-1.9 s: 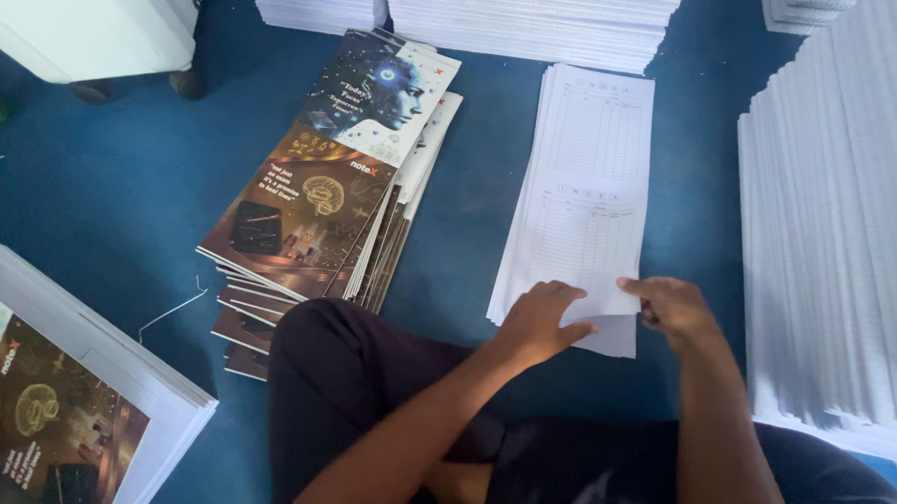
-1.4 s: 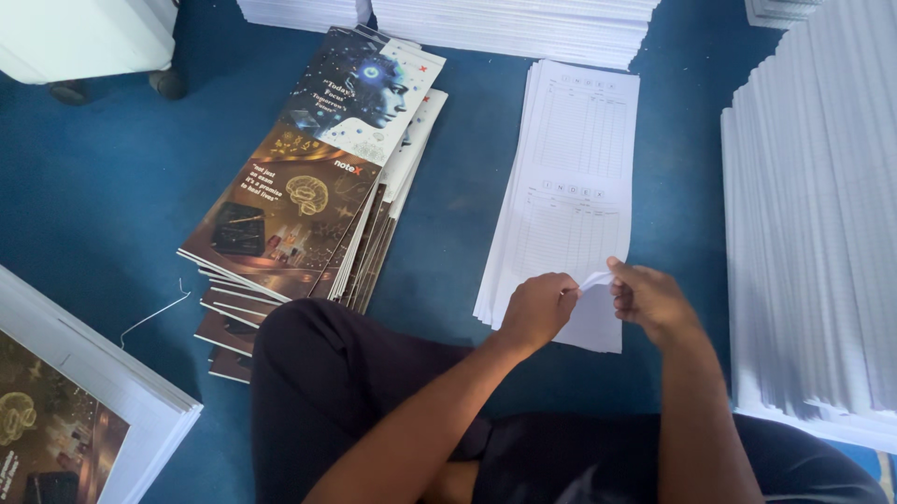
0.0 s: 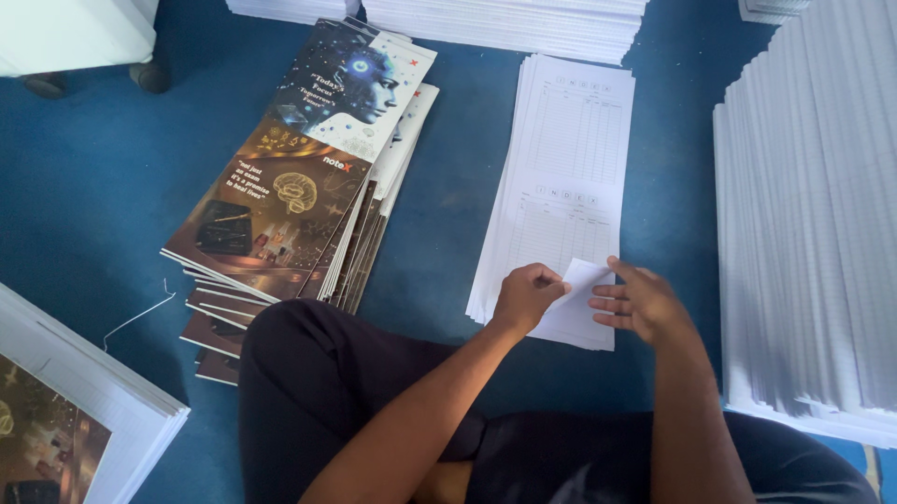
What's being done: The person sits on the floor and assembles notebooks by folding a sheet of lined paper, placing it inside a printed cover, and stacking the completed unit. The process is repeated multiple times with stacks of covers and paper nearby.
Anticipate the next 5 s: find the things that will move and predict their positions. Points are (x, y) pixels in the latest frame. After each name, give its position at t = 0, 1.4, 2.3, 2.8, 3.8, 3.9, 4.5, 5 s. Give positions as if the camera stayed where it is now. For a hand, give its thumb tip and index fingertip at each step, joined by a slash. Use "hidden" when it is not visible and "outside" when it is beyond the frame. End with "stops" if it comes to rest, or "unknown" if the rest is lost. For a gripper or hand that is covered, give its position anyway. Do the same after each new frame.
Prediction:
folded white index sheet: (569, 189) (570, 191) (568, 190) (569, 194) (553, 213) (551, 211) (543, 219) (540, 222)
left hand: (566, 287)/(560, 288) (561, 251)/(554, 268) (577, 267)/(550, 275) (563, 257)/(551, 275) (438, 260)/(430, 240) (434, 269)/(421, 243) (423, 288)/(412, 259) (457, 262)/(439, 274)
right hand: (612, 260)/(616, 274) (612, 263)/(627, 265) (590, 246)/(588, 263) (588, 274)/(587, 260) (644, 287)/(652, 282) (644, 289)/(651, 286) (644, 298)/(654, 291) (636, 269)/(667, 254)

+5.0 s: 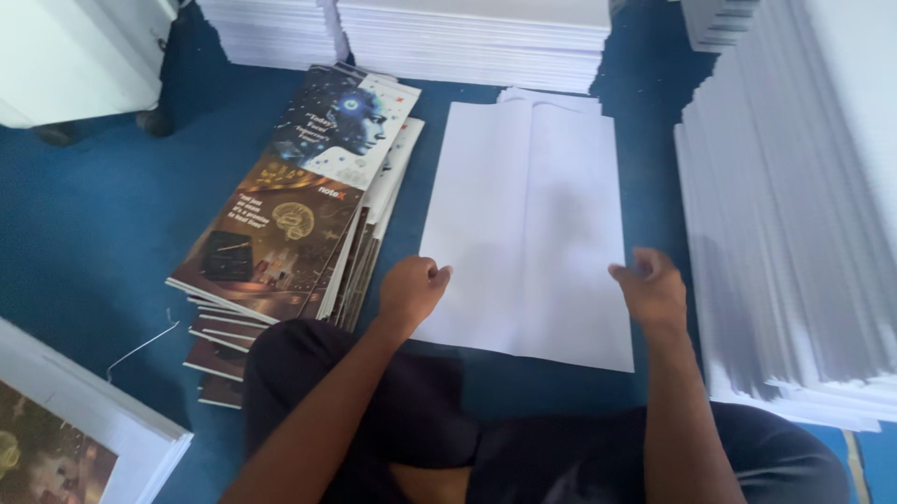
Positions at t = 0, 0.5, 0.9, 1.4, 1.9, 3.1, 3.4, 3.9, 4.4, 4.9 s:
folded white index sheet: (524, 231) (527, 224) (527, 224) (527, 224) (527, 224) (527, 224) (514, 231) (505, 223) (495, 217) (558, 227)
bundle of lined paper: (866, 77) (866, 77) outside (887, 165) (848, 198) (657, 211) (635, 201) (604, 215) (581, 214) hidden
left hand: (448, 271)/(432, 284) (598, 233)/(581, 259) (697, 223)/(685, 246) (819, 187)/(810, 218) (771, 207)/(754, 210) (538, 260)/(531, 260) (456, 292)/(412, 260) (433, 273)/(419, 258) (460, 259)/(455, 244) (494, 243)/(495, 243)
right hand: (614, 268)/(643, 254) (840, 221)/(891, 190) (887, 220)/outside (762, 252)/(809, 244) (860, 225)/outside (705, 211)/(718, 198) (668, 210)/(678, 196) (640, 224)/(649, 213) (614, 225)/(621, 213) (606, 241)/(608, 223)

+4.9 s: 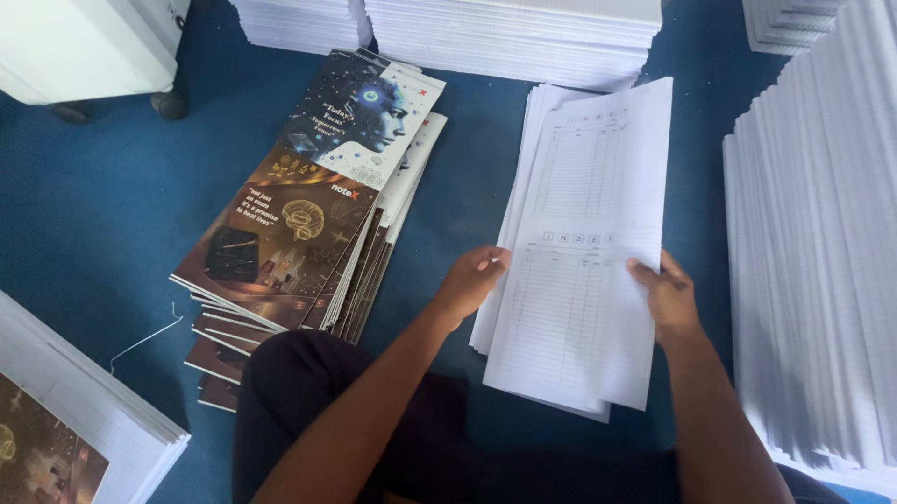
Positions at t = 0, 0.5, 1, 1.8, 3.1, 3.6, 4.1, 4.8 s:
folded white index sheet: (582, 245) (573, 231) (559, 224) (555, 219) stops
left hand: (511, 259)/(512, 257) (492, 222)/(507, 230) (488, 198)/(507, 209) (481, 192)/(505, 203) (478, 193)/(501, 206) (478, 192)/(501, 205) (472, 192)/(494, 205) (475, 200)/(499, 213)
right hand: (633, 263)/(636, 243) (624, 250)/(622, 233) (627, 243)/(603, 231) (629, 243)/(595, 242) (626, 239)/(596, 230) (616, 235)/(595, 234) stops

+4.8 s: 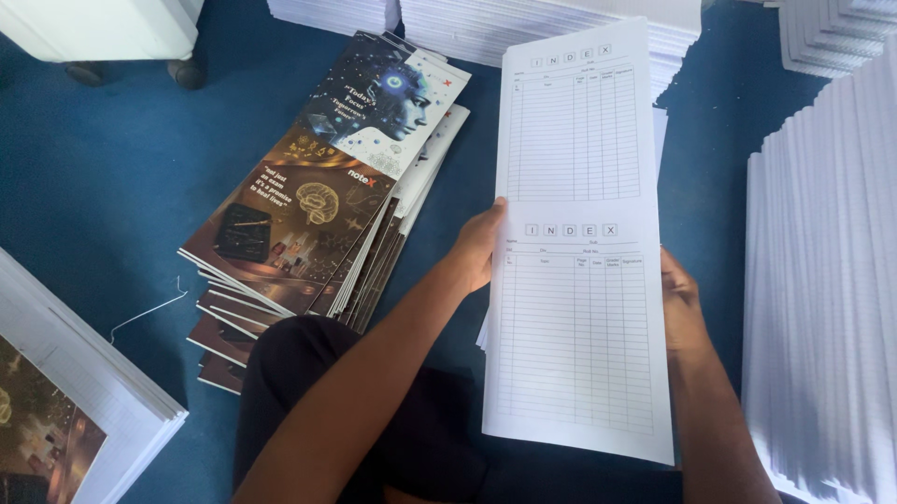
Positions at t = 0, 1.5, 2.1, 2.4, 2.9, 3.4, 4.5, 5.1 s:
folded white index sheet: (577, 232) (572, 232) (560, 232) (555, 232) (554, 233) (569, 246) (568, 248) (569, 272)
left hand: (500, 200)/(522, 216) (495, 202)/(514, 212) (503, 210)/(513, 220) (512, 214)/(515, 213) (518, 215)/(517, 209) (534, 221)/(535, 211) (536, 218)/(535, 211) (515, 262)/(522, 266)
right hand: (652, 252)/(622, 245) (644, 257)/(619, 248) (635, 255)/(607, 246) (622, 258)/(598, 250) (637, 242)/(611, 252) (677, 237)/(613, 253) (596, 254)/(605, 244) (595, 274)/(601, 270)

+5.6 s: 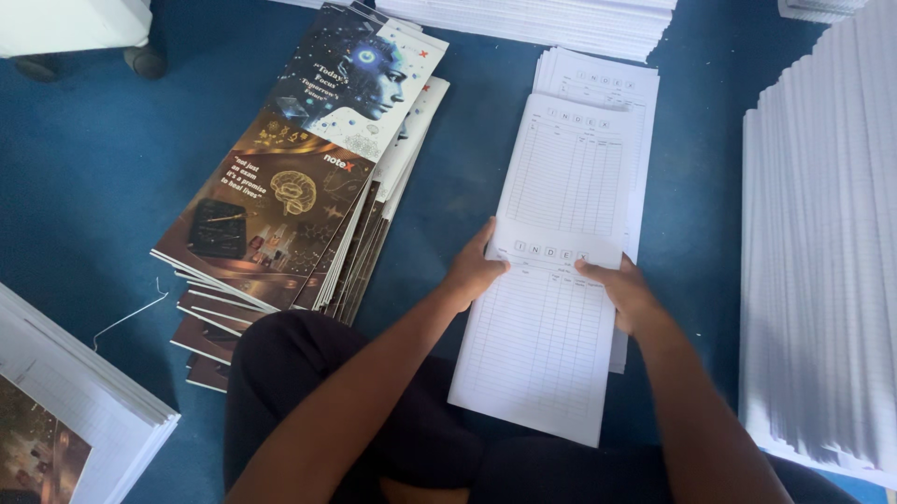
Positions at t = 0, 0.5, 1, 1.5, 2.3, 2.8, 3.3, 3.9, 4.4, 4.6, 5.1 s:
folded white index sheet: (555, 255) (557, 249) (558, 245) (565, 243) (625, 243) (632, 246) (686, 236) (723, 230) (641, 229) (627, 233) (637, 225)
printed noteX notebook cover: (308, 155) (308, 155) (318, 157) (339, 136) (510, 204) (523, 211) (537, 214) (501, 221) (525, 218) (533, 220) (539, 225)
left hand: (505, 265)/(489, 222) (430, 213)/(420, 201) (374, 213)/(345, 168) (387, 157)/(384, 162) (533, 197)/(515, 195) (544, 202)/(534, 211) (534, 199)/(524, 200) (510, 199)/(492, 201) (565, 212)/(547, 214) (585, 231)/(568, 224) (486, 214)/(465, 209)
right hand: (576, 264)/(587, 254) (583, 257)/(592, 239) (586, 253)/(594, 241) (593, 251)/(602, 237) (655, 257)/(675, 235) (656, 258)/(674, 233) (712, 247)/(730, 221) (758, 242)/(780, 210) (664, 244)/(681, 221) (628, 241)/(641, 221) (615, 248)/(622, 229)

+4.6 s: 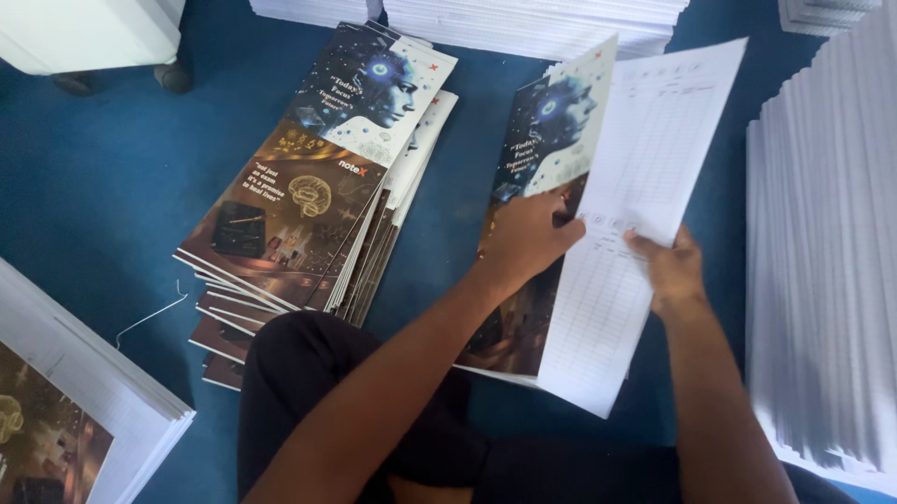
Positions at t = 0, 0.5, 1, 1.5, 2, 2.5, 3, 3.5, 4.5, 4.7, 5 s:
folded white index sheet: (628, 227) (638, 219) (673, 181) (682, 154) hidden hidden hidden hidden hidden hidden hidden
printed noteX notebook cover: (533, 210) (542, 221) (568, 216) (582, 219) (582, 224) (585, 226) (583, 228) (586, 233) (584, 235) (547, 218) (439, 198)
left hand: (584, 223)/(568, 217) (491, 211)/(471, 207) (502, 204)/(508, 187) (511, 208)/(516, 187) (511, 216)/(518, 192) (515, 213)/(521, 185) (520, 208)/(519, 186) (531, 216)/(523, 187) (520, 206)/(515, 182) (485, 197)/(480, 167) (369, 188)/(364, 159)
right hand: (629, 234)/(641, 215) (616, 241)/(624, 223) (629, 242)/(636, 220) (631, 247)/(633, 222) (627, 249)/(632, 225) (632, 248)/(636, 234) (641, 263)/(652, 246) (643, 261)/(642, 250) (642, 233)/(641, 200) (607, 204)/(601, 164) (501, 174)/(489, 144)

